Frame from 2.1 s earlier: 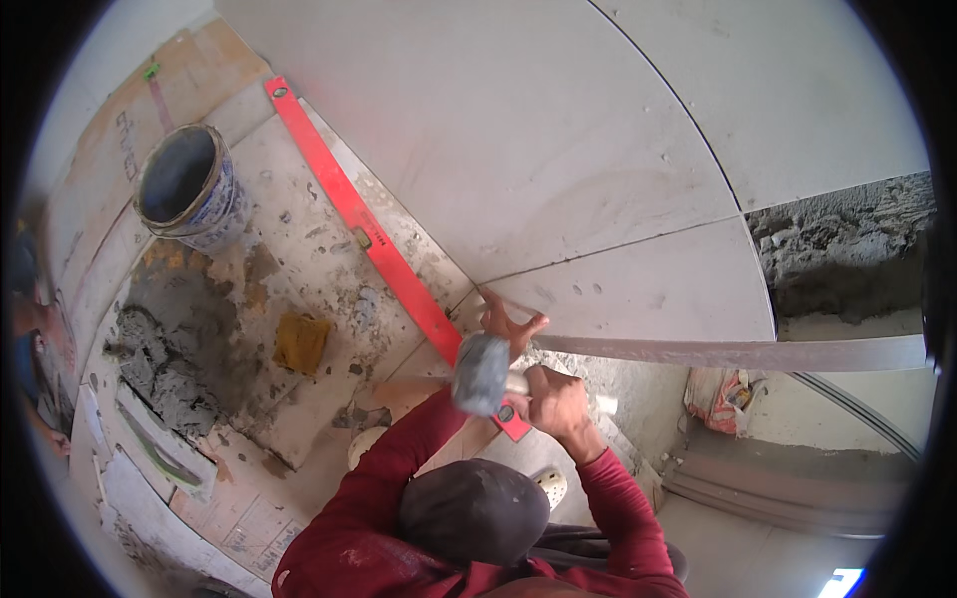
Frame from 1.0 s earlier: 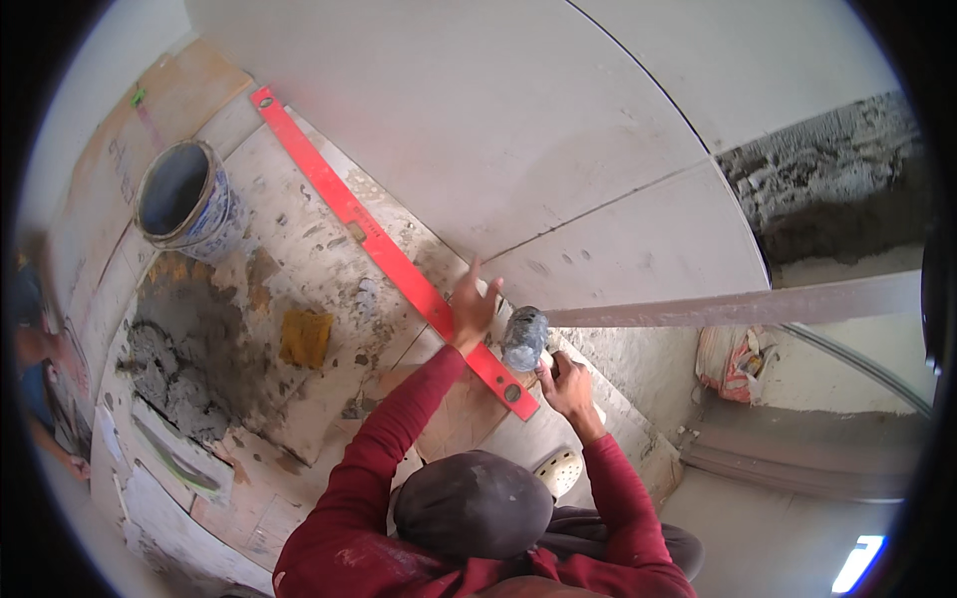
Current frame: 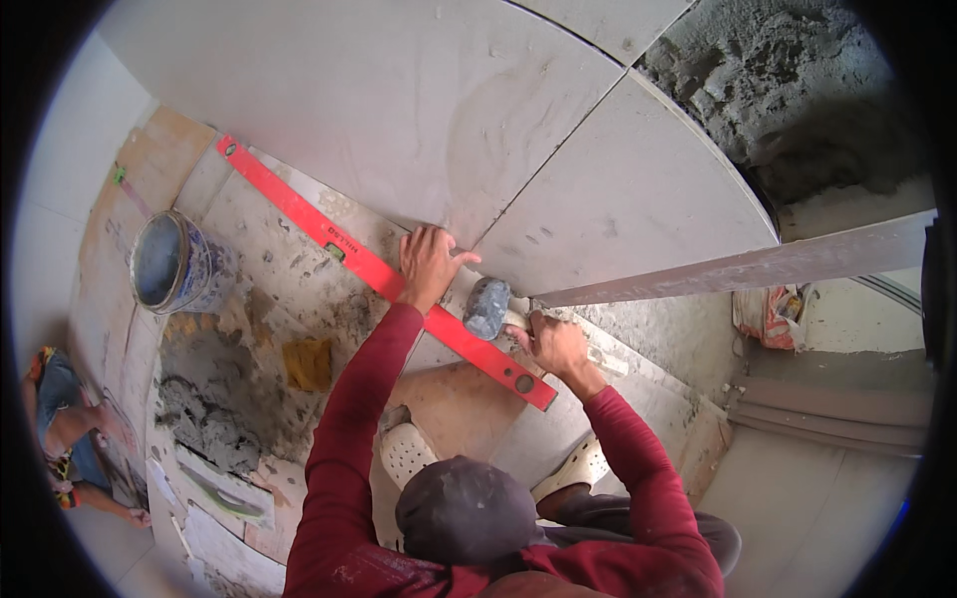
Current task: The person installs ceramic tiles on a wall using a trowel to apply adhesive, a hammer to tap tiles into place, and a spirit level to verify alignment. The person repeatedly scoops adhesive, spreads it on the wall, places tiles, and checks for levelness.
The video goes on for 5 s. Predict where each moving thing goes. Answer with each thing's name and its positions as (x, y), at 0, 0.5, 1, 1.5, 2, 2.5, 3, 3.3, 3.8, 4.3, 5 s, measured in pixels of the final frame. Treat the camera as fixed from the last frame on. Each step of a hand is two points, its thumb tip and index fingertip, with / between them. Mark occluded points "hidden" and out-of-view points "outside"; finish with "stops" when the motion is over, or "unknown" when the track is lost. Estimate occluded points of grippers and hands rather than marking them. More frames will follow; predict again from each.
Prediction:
rubber mallet with wooden handle: (499, 315) (517, 350) (505, 340) (501, 306) (483, 319) (495, 317) (480, 315) stops
left hand: (476, 255)/(448, 241) (487, 247)/(452, 238) (485, 239)/(450, 234) (473, 238)/(443, 235) (439, 236)/(412, 200) (454, 229)/(438, 198) (490, 224)/(441, 179) (521, 187)/(437, 115) (513, 93)/(544, 43) (508, 112)/(538, 41) (529, 155)/(539, 46)
right hand: (511, 329)/(538, 327) (529, 369)/(556, 359) (520, 353)/(547, 338) (515, 326)/(540, 326) (503, 339)/(520, 330) (537, 359)/(537, 342) (519, 348)/(517, 322) (520, 348)/(517, 322) (521, 347)/(519, 325) stops

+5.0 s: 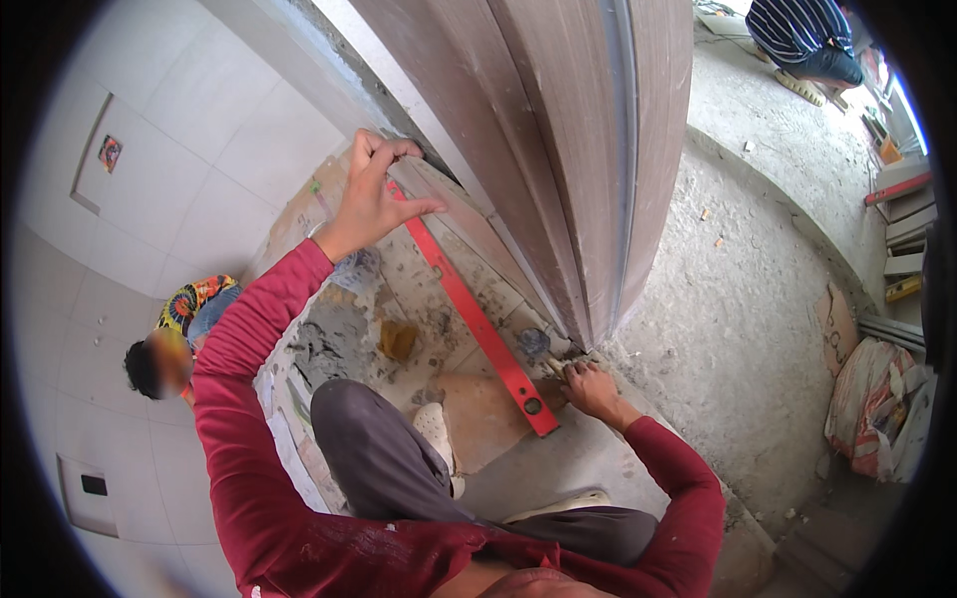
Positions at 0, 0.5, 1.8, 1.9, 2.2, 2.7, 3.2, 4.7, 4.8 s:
rubber mallet with wooden handle: (544, 354) (545, 355) (576, 377) stops
left hand: (441, 205)/(418, 150) (437, 207)/(403, 152) (443, 167)/(412, 124) (444, 168)/(412, 124) (437, 164)/(408, 124) (441, 162)/(416, 127) (463, 202)/(450, 162) (460, 192)/(421, 164) (461, 193)/(422, 165)
right hand: (563, 390)/(570, 372) (562, 390)/(568, 371) (456, 189)/(451, 172) (457, 191)/(451, 173) (460, 182)/(451, 165) (462, 185)/(450, 164) (458, 294)/(448, 274) (516, 257)/(523, 273) (517, 257)/(523, 274)

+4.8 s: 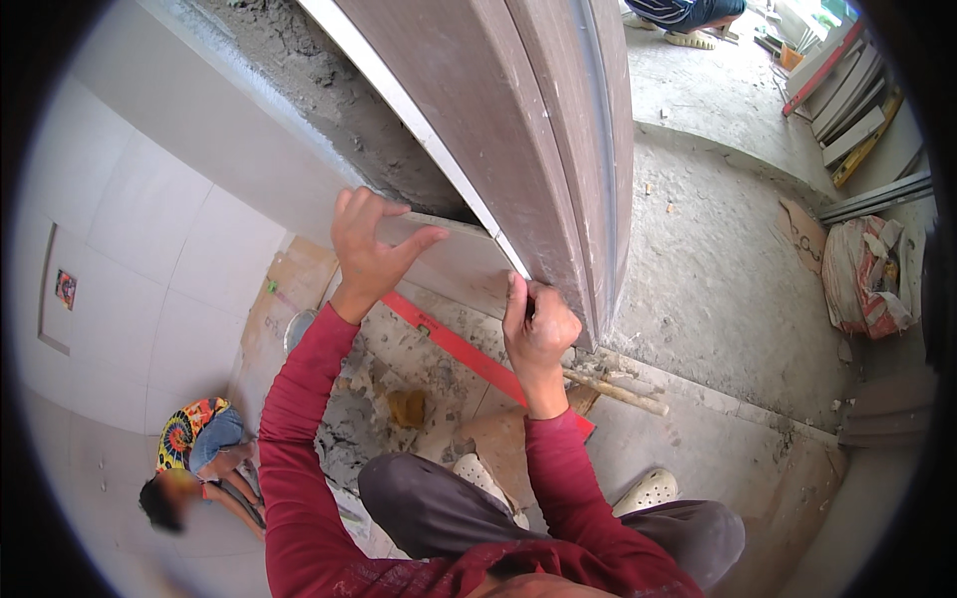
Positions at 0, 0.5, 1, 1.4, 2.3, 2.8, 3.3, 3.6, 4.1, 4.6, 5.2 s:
long red spirit level: (437, 332) (437, 332) (437, 332) (437, 332) (437, 332) (437, 332) (437, 332) (421, 320) (435, 329) (421, 284) (415, 283)
left hand: (443, 233)/(399, 216) (446, 232)/(403, 217) (426, 236)/(413, 208) (436, 238)/(424, 210) (430, 219)/(421, 222) (433, 231)/(423, 209) (469, 269)/(417, 226) (453, 305)/(429, 284) (429, 321)/(440, 324) (387, 269)/(401, 266) (382, 268)/(394, 260)
right hand: (512, 276)/(524, 290) (518, 273)/(529, 288) (531, 275)/(545, 294) (515, 318)/(520, 327) (525, 308)/(520, 320) (516, 309)/(516, 326) (499, 377)/(506, 380) (509, 399)/(519, 381) (509, 390)/(509, 361) (565, 367)/(573, 335) (555, 367)/(584, 332)

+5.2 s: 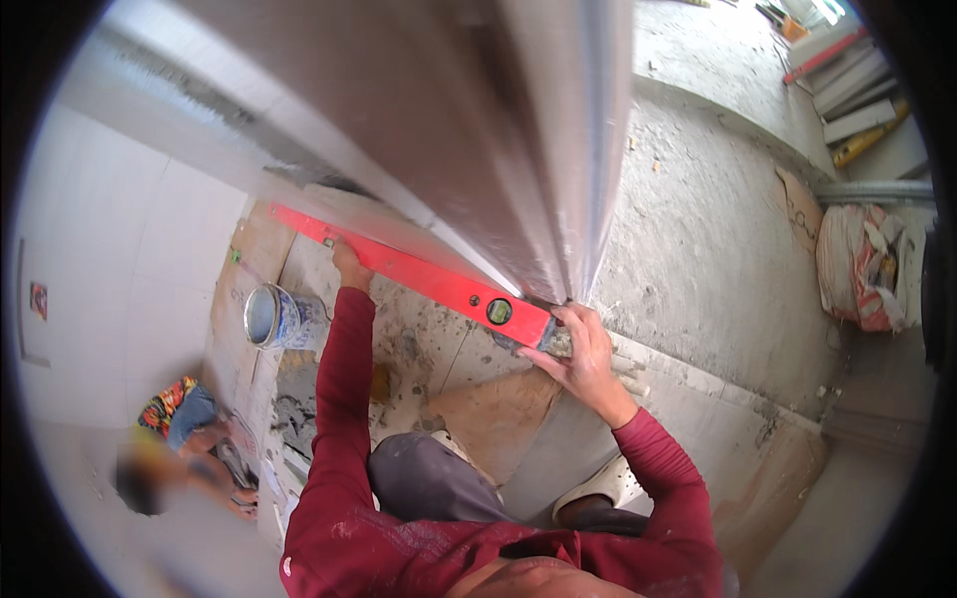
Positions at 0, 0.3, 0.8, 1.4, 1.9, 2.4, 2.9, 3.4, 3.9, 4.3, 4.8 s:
rubber mallet with wooden handle: (508, 339) (508, 339) (508, 339) (508, 339) (531, 349) (528, 369) (514, 357) (515, 349) (512, 354) (518, 341) (516, 340)
long red spirit level: (371, 253) (395, 265) (406, 279) (384, 308) (405, 298) (428, 326) stops
left hand: (341, 234)/(353, 224) (339, 231)/(355, 220) (337, 229)/(353, 219) (366, 282)/(374, 283) (392, 292)/(377, 289) (450, 241)/(400, 195) (496, 262)/(403, 216) (470, 220)/(416, 194) (465, 245)/(416, 203) (456, 239)/(411, 195) (456, 236)/(417, 193)
right hand: (525, 350)/(557, 313) (522, 354)/(560, 317) (519, 351)/(553, 316) (525, 395)/(546, 369) (566, 360)/(568, 345) (550, 376)/(573, 359) (540, 361)/(564, 345) (539, 352)/(565, 338) stops

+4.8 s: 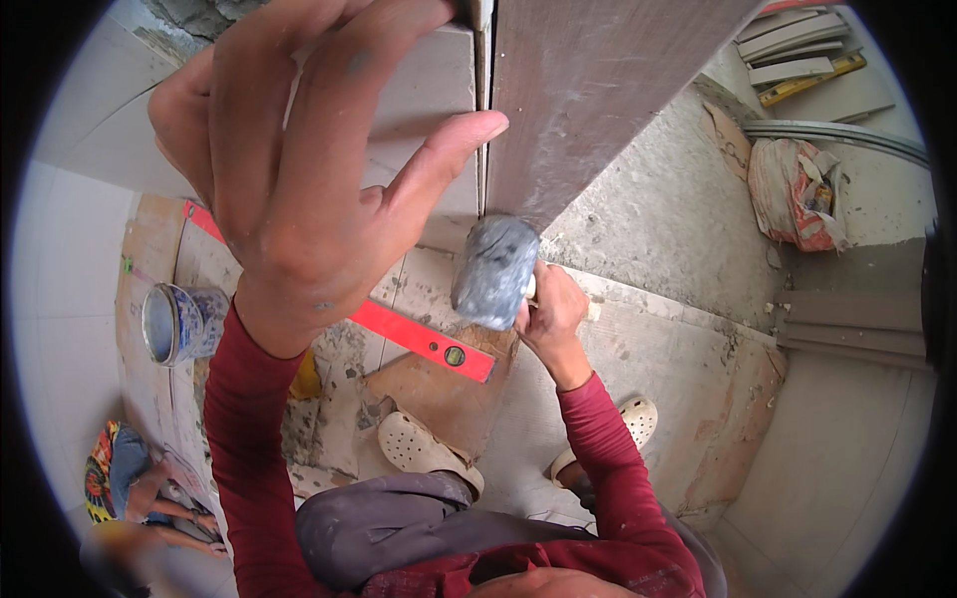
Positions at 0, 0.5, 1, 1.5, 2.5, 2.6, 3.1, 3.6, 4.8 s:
rubber mallet with wooden handle: (505, 277) (503, 283) (501, 280) (518, 308) (501, 283) (499, 285) (497, 336) (512, 324) (546, 327)
left hand: (434, 120)/(419, 8) (432, 121)/(413, 6) (406, 115)/(391, 18) (430, 121)/outside (400, 141)/(316, 4) (399, 143)/(313, 7) (398, 143)/(321, 2) (370, 147)/(299, 19) (314, 114)/(283, 73)
right hand: (499, 299)/(525, 274) (498, 299)/(522, 275) (500, 298)/(521, 275) (509, 319)/(532, 296) (490, 303)/(517, 278) (489, 304)/(515, 278) (497, 347)/(519, 327) (506, 331)/(521, 322) (442, 250)/(430, 255)

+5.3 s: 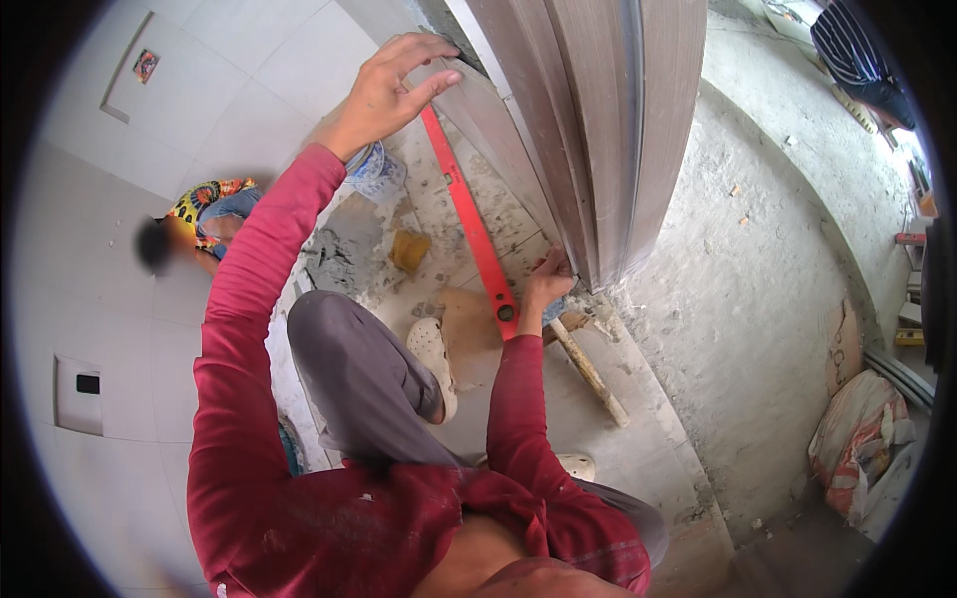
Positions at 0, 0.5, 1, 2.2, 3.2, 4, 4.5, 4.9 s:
rubber mallet with wooden handle: (570, 345) (570, 345) (570, 345) (570, 345) (560, 294) (531, 278) (551, 271) (541, 263)
left hand: (456, 77)/(453, 51) (469, 85)/(454, 54) (472, 86)/(453, 57) (559, 241)/(555, 231) (570, 213)/(581, 249) (571, 208)/(586, 247) stops
right hand: (558, 246)/(546, 252) (562, 248)/(545, 257) (564, 251)/(547, 255) (583, 262)/(566, 269) (572, 340)/(594, 331) (556, 314)/(578, 306) (564, 307)/(587, 306) (558, 300)/(583, 302)

